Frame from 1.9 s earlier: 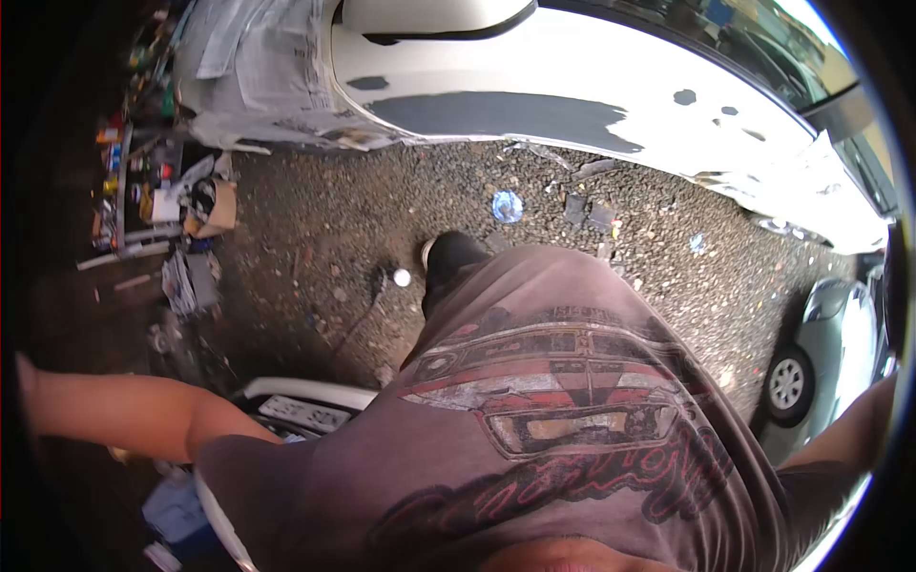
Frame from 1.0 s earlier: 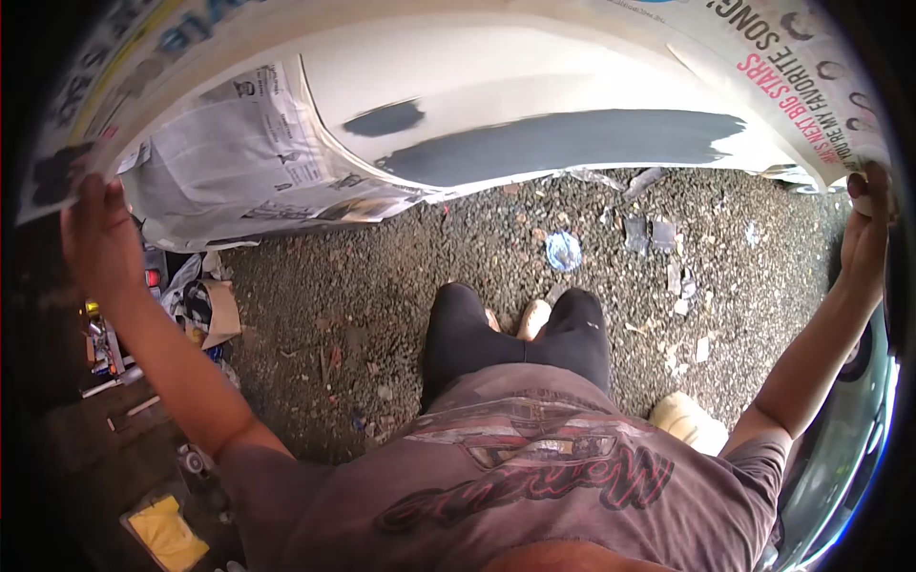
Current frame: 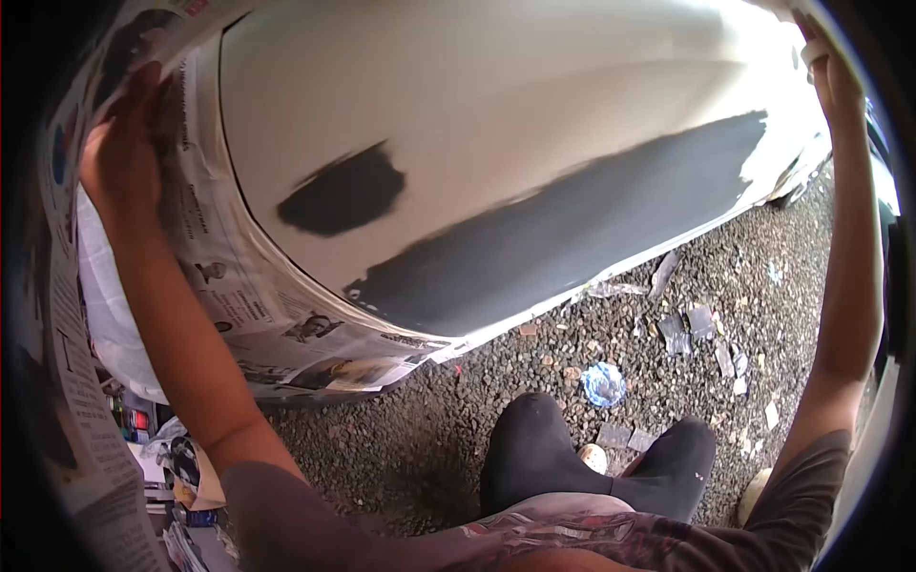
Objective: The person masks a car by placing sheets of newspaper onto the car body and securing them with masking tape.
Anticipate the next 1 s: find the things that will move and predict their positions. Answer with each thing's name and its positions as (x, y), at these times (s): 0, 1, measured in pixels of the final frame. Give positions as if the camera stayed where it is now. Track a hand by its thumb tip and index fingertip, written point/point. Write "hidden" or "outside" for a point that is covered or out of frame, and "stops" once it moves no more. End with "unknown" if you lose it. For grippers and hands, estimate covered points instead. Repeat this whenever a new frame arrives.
left hand: (144, 71)/(149, 61) (111, 89)/(119, 92)

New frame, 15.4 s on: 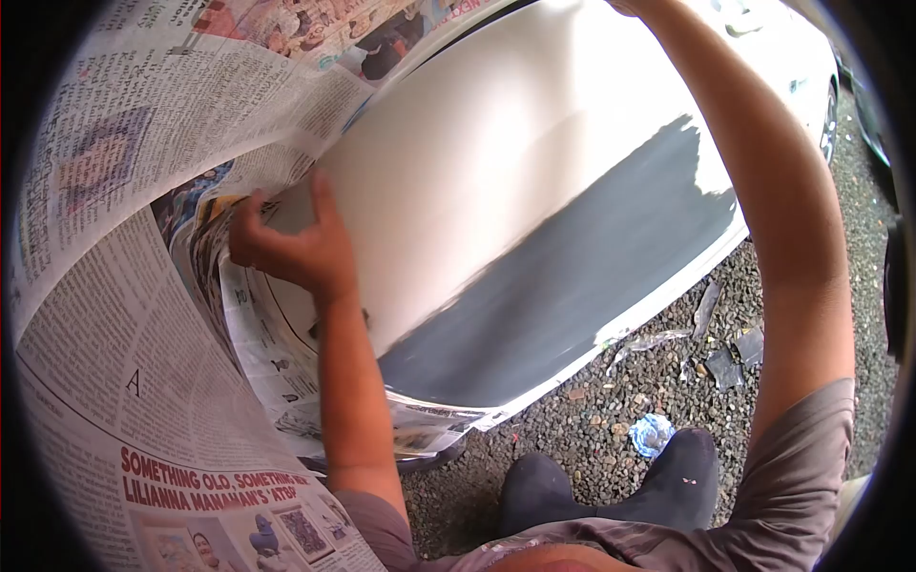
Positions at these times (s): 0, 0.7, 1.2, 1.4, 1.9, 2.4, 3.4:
large taped newspaper sheet: hidden (199, 130) (202, 129) (203, 128) (204, 123) (198, 116) (225, 114)

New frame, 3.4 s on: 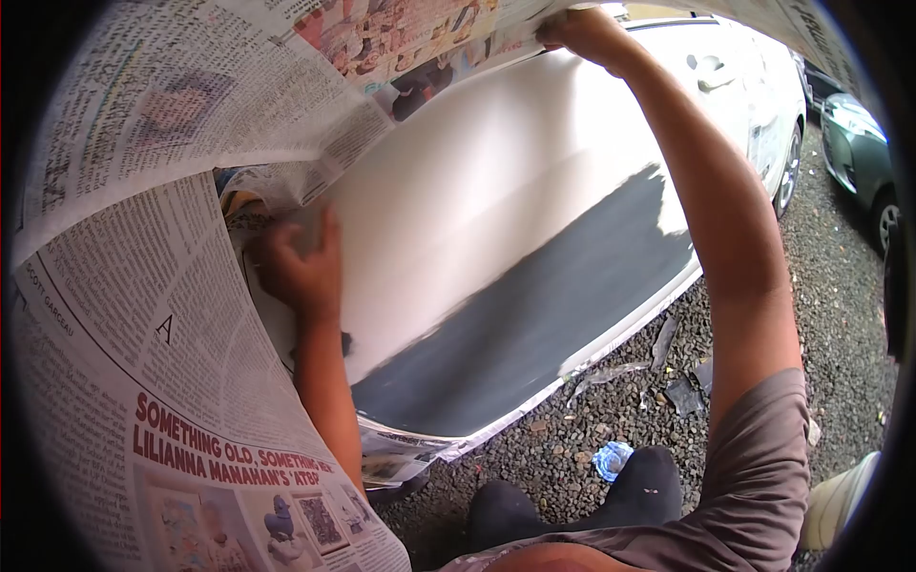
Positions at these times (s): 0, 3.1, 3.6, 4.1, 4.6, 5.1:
large taped newspaper sheet: (229, 122) hidden hidden (211, 108) (210, 109) (206, 113)

